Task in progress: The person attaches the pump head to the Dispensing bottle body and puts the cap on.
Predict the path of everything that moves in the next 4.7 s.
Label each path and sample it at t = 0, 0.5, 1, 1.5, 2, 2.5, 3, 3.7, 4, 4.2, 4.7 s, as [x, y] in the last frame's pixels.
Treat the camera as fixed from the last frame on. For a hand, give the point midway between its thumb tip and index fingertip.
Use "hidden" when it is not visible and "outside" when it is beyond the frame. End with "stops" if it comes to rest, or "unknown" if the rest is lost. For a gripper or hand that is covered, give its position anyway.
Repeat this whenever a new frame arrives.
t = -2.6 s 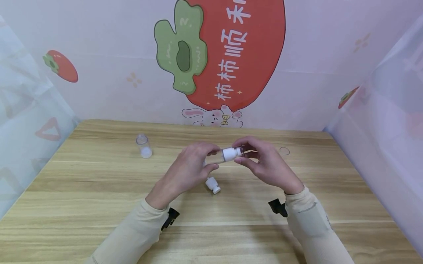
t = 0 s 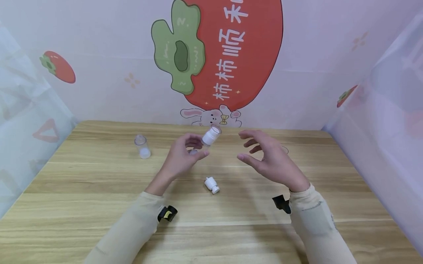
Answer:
clear bottle with white pump: [204, 142] [194, 144] [188, 144] [185, 144] stops
clear plastic cap: [213, 133] [197, 129] [190, 130] [183, 131] stops
left hand: [203, 146] [192, 143] [186, 143] [182, 143] [181, 145] [180, 145] [174, 142] [154, 130] [143, 130] [142, 133] [140, 142]
right hand: [236, 147] [232, 152] [226, 162] [220, 169] [216, 174] [214, 175] [214, 175] [209, 179] stops

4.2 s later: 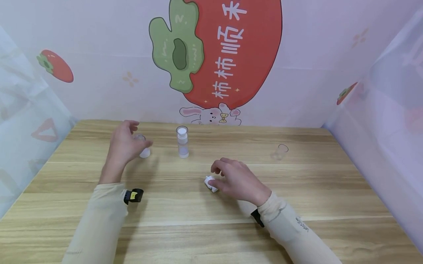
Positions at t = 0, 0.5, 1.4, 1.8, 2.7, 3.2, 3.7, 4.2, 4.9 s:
clear bottle body: [143, 146] [142, 145] [142, 137] [146, 131] [157, 125] [167, 131] [170, 132] [173, 132] [177, 133]
left hand: [141, 133] [139, 141] [141, 134] [146, 128] [159, 126] [166, 132] [169, 132] [173, 133] [176, 134]
right hand: [208, 180] [208, 181] [206, 185] [205, 185] [202, 187] [203, 190] [202, 192] [202, 192] [208, 182]

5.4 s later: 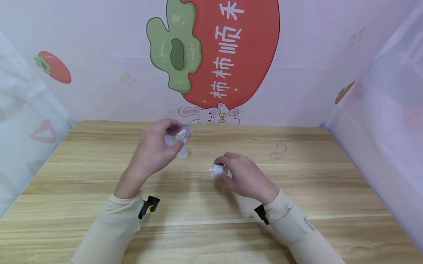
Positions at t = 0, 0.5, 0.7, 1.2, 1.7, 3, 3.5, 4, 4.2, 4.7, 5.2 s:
clear bottle body: [179, 136] [184, 138] [186, 140] [190, 144] [195, 149] [202, 155] [205, 157] [207, 158] stops
white pump head: [218, 170] [223, 163] [224, 160] [228, 155] [231, 152] [230, 148] [231, 148] [230, 151] [228, 152] stops
left hand: [178, 135] [182, 139] [184, 141] [188, 145] [193, 151] [201, 158] [204, 160] [206, 161] [207, 161] stops
right hand: [213, 175] [216, 167] [218, 164] [222, 158] [224, 154] [224, 151] [225, 152] [224, 154] [223, 155] stops

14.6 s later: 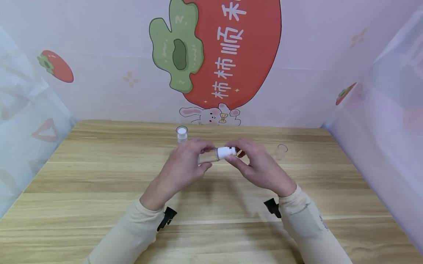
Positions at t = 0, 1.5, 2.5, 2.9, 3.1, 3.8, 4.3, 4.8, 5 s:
white pump head: [226, 153] [226, 151] [226, 152] [226, 152] [227, 153] [229, 154] [228, 153] [222, 146] [222, 145]
right hand: [221, 156] [223, 153] [223, 154] [222, 155] [222, 156] [224, 157] [222, 156] [237, 143] [250, 139]

